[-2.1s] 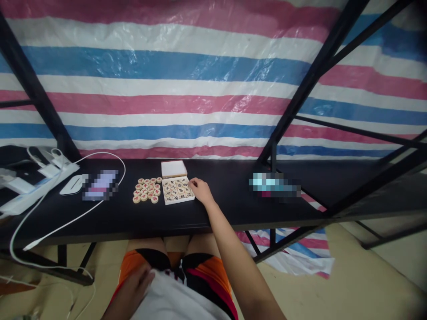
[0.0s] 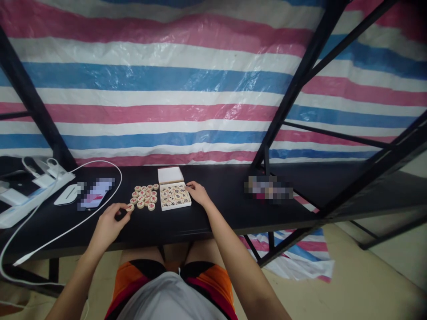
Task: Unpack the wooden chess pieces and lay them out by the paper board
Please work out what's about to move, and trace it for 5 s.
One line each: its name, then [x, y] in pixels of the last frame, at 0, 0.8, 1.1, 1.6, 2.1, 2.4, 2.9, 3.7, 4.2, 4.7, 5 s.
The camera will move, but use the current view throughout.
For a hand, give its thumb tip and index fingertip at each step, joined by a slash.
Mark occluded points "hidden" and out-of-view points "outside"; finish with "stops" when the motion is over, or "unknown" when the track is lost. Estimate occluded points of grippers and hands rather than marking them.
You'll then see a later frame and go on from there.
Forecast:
round wooden chess piece: [140, 204] [140, 204] [140, 204] [140, 204] [140, 204] [140, 204] [140, 204] [138, 206] [159, 203] hidden hidden
left hand: [132, 211]/[130, 209] [185, 203]/[187, 200] [185, 204]/[189, 198] [145, 204]/[146, 201] [153, 209]/[152, 208] [154, 210]/[154, 210] [182, 201]/[183, 202] [141, 208]/[142, 206] [160, 204]/[161, 202] [173, 208]/[177, 202] [155, 199]/[157, 193]

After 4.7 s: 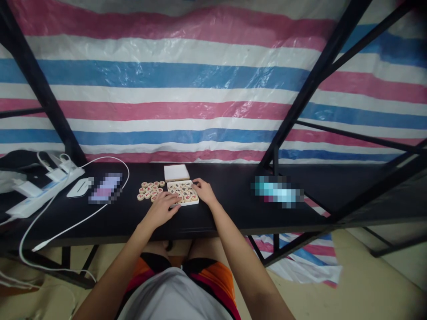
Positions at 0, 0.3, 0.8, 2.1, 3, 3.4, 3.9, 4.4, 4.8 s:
round wooden chess piece: [155, 198] [155, 198] [155, 198] [158, 200] [172, 200] hidden hidden hidden hidden
left hand: [180, 205]/[183, 200] [162, 195]/[164, 190] [182, 209]/[186, 200] [159, 200]/[161, 200] [171, 204]/[177, 202] [168, 201]/[172, 199] [148, 199]/[150, 192] [166, 194]/[167, 194] [174, 192]/[175, 195]

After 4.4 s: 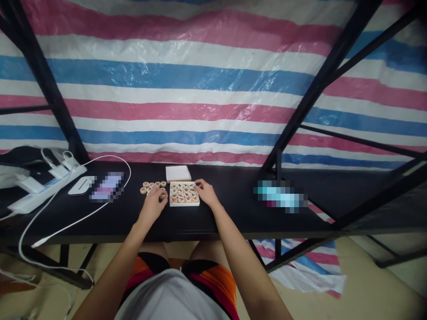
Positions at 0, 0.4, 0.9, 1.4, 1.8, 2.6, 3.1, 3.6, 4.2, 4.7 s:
left hand: [166, 193]/[168, 193] [174, 192]/[176, 194] [147, 183]/[147, 187] [157, 192]/[152, 194] [153, 195]/[152, 196] [180, 192]/[181, 196] [141, 180]/[147, 178] [144, 190]/[143, 190] [186, 190]/[186, 190] [158, 178]/[161, 177]

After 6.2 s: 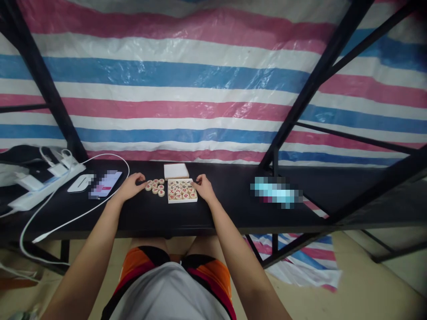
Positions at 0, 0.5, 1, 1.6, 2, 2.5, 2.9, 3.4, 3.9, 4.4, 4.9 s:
round wooden chess piece: [155, 190] [155, 190] [154, 190] [152, 191] [165, 181] hidden hidden hidden hidden hidden hidden
round wooden chess piece: [155, 186] [155, 186] [155, 186] [155, 186] [155, 186] [155, 186] [155, 186] [161, 179] hidden hidden hidden
left hand: [148, 183]/[146, 182] [149, 187]/[147, 187] [172, 185]/[172, 188] [154, 193]/[152, 194] [168, 183]/[169, 184] [168, 178]/[170, 180] [152, 185]/[156, 182] [163, 178]/[163, 176] [185, 185]/[185, 187] [173, 180]/[177, 181] [157, 182]/[159, 182]

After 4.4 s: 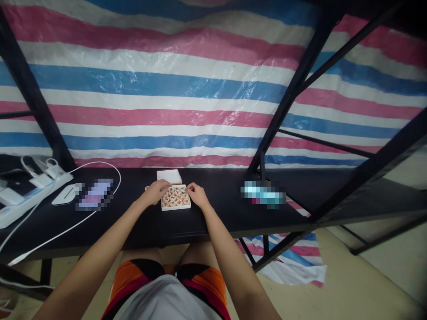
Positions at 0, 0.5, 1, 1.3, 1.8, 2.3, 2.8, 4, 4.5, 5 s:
round wooden chess piece: [147, 188] [147, 190] [147, 188] [163, 185] [171, 188] hidden hidden hidden hidden hidden
left hand: [167, 188]/[171, 188] [151, 189]/[153, 190] [150, 187]/[150, 185] [166, 188]/[163, 184] [170, 190]/[170, 187] [156, 191]/[156, 193] [152, 192]/[153, 194] [156, 190]/[159, 190] [149, 188]/[151, 188] [171, 190]/[172, 193]
right hand: [187, 189]/[187, 191] [187, 189]/[187, 191] [187, 188]/[187, 190] [181, 190]/[178, 186] [179, 191]/[176, 189] [184, 192]/[183, 192] [185, 191]/[182, 194] [188, 189]/[184, 186] [187, 190]/[184, 184] [188, 190]/[184, 189]

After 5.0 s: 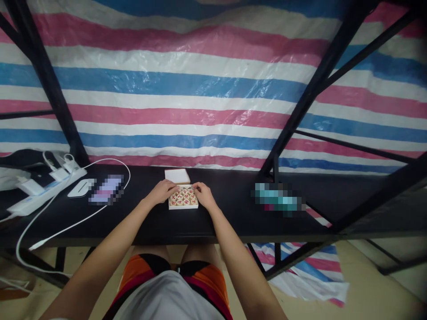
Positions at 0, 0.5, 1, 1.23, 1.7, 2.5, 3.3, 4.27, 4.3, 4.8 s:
round wooden chess piece: [161, 193] [161, 193] [177, 180] hidden hidden hidden hidden hidden hidden hidden
round wooden chess piece: [161, 199] [161, 199] [161, 199] [161, 199] [161, 199] [187, 184] hidden hidden hidden hidden
left hand: [178, 188]/[178, 191] [163, 193]/[165, 193] [180, 182]/[180, 183] [185, 186]/[184, 190] [161, 202]/[164, 202] [189, 186]/[189, 189] [165, 179]/[166, 178] [164, 173]/[166, 178] [165, 174]/[166, 180] [177, 189]/[173, 180]
right hand: [194, 189]/[191, 188] [194, 188]/[190, 188] [195, 189]/[191, 188] [195, 189]/[190, 188] [195, 189]/[190, 188] [194, 186]/[191, 187] [191, 182]/[190, 179] [199, 173]/[190, 176] [199, 174]/[190, 177] [186, 186]/[189, 183]

